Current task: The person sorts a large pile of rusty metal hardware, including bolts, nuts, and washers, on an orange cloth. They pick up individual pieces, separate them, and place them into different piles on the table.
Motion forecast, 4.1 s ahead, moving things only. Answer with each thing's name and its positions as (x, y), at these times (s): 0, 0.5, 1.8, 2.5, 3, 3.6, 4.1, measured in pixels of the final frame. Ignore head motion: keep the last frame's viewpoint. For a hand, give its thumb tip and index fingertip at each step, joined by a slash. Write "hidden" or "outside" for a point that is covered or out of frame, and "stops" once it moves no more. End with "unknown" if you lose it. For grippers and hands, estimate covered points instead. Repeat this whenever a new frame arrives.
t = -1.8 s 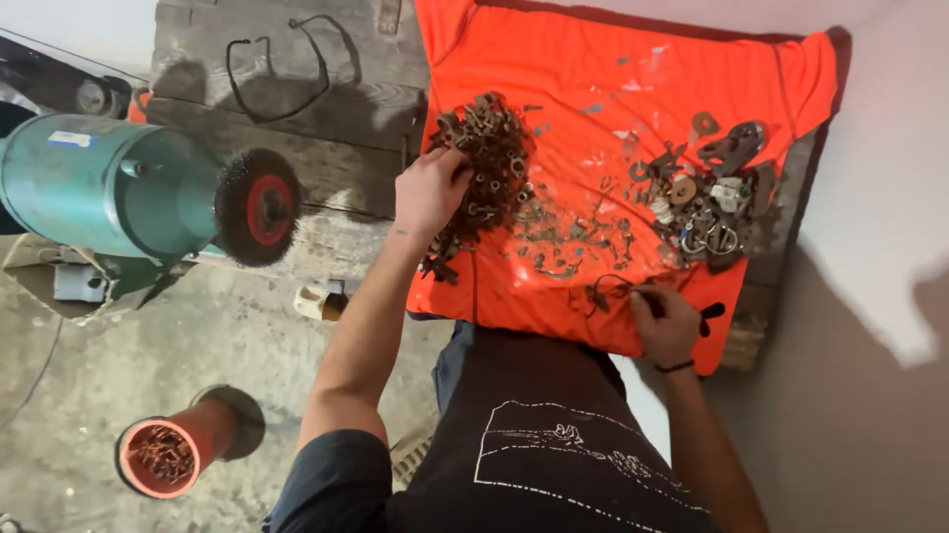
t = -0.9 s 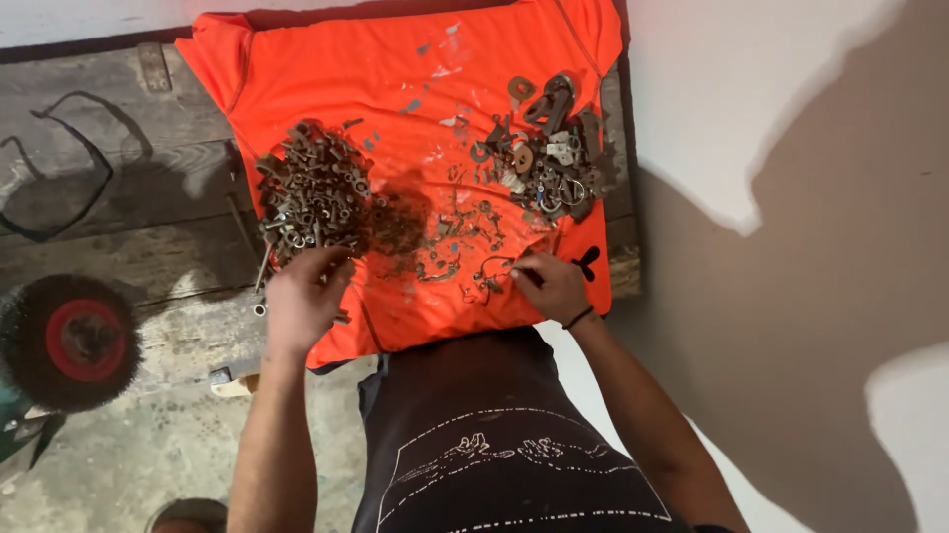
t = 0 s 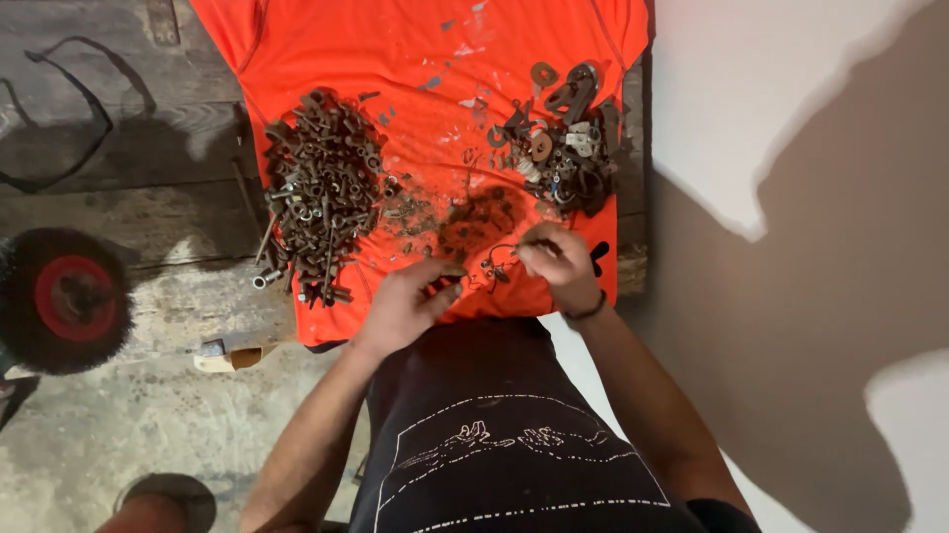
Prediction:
small rusty bolt: (457, 277) (513, 296) (495, 292) (455, 204) (523, 167) (575, 182) (565, 188)
left hand: (459, 292)/(460, 273) (501, 308)/(504, 291) (475, 293)/(485, 284) (447, 193)/(452, 196) (482, 164)/(489, 172) (548, 191)/(560, 176) (542, 196)/(557, 188)
right hand: (525, 252)/(522, 249) (531, 300)/(530, 288) (521, 304)/(523, 293) (465, 221)/(465, 212) (578, 172)/(574, 162) (604, 189)/(595, 166) (593, 191)/(582, 169)

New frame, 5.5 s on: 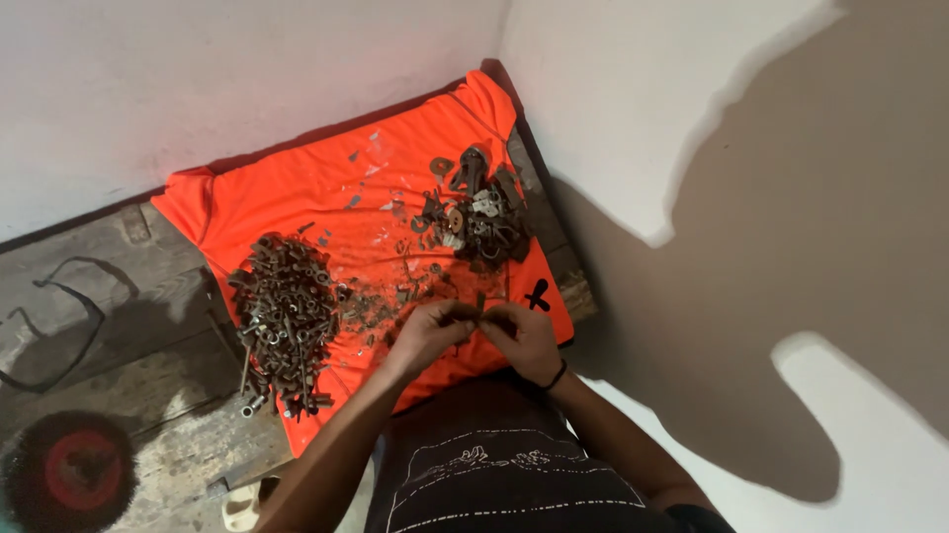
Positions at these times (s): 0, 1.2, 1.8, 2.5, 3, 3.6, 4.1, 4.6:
curved black wire: (450, 325) (450, 325) (450, 325) (450, 325) (450, 325) (450, 325) (450, 325) (468, 333)
left hand: (470, 325)/(479, 315) (437, 346)/(437, 341) (421, 355)/(418, 345) (424, 366)/(414, 350) (432, 371)/(427, 355) (428, 360)/(424, 350) (441, 368)/(442, 347) (427, 367)/(426, 359)
right hand: (486, 325)/(485, 316) (486, 261)/(487, 246) (479, 329)/(476, 319) (475, 279)/(471, 269) (455, 319)/(452, 313) (470, 348)/(474, 340) (473, 327)/(474, 318) (484, 327)/(482, 317)

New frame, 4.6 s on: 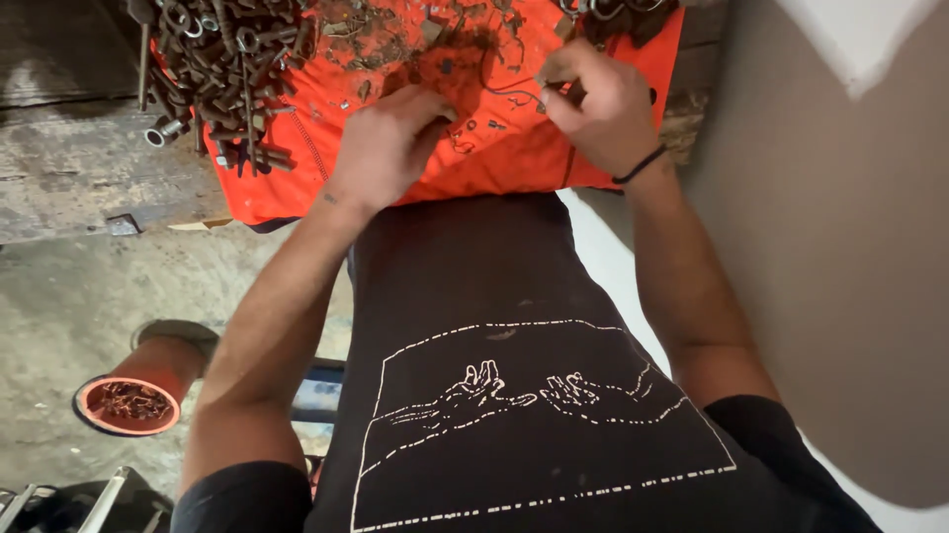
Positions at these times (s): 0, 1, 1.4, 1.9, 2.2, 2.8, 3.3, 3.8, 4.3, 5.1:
curved black wire: (515, 90) (496, 72) stops
left hand: (443, 127)/(445, 115) (302, 51)/(297, 30) (291, 70)/(284, 33) (420, 127)/(409, 98) (409, 114)/(402, 88) (325, 77)/(316, 55) (403, 130)/(397, 110) (417, 139)/(411, 113) (414, 84)/(411, 65) (235, 48)/(230, 26)
right hand: (546, 93)/(551, 75) (504, 114)/(506, 99) (511, 115)/(518, 108) (507, 112)/(509, 90) (506, 110)/(507, 91) (455, 94)/(458, 85) (460, 70)/(463, 58) (516, 92)/(516, 82) (515, 83)/(514, 69) (568, 1)/outside

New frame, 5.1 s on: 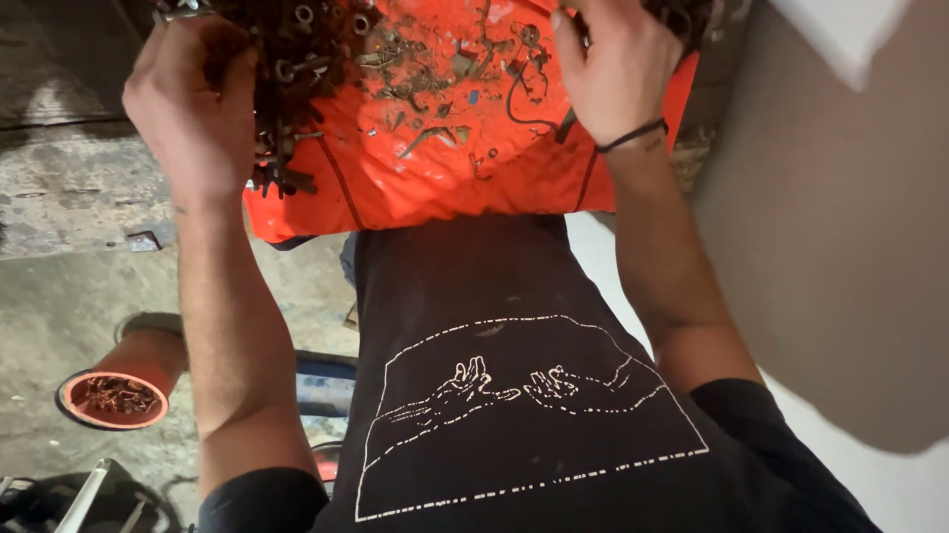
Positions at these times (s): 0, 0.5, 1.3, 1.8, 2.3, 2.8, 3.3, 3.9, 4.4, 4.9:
curved black wire: (509, 102) (509, 102) (509, 102) (509, 102) (506, 108) (542, 101) stops
left hand: (237, 61)/(231, 41) (231, 55)/(230, 28) (429, 134)/(435, 112) (246, 45)/outside (431, 116)/(431, 82) (455, 99)/(450, 79) (382, 99)/(385, 73) (396, 161)/(389, 135) (410, 170)/(397, 139) (477, 160)/(494, 126)

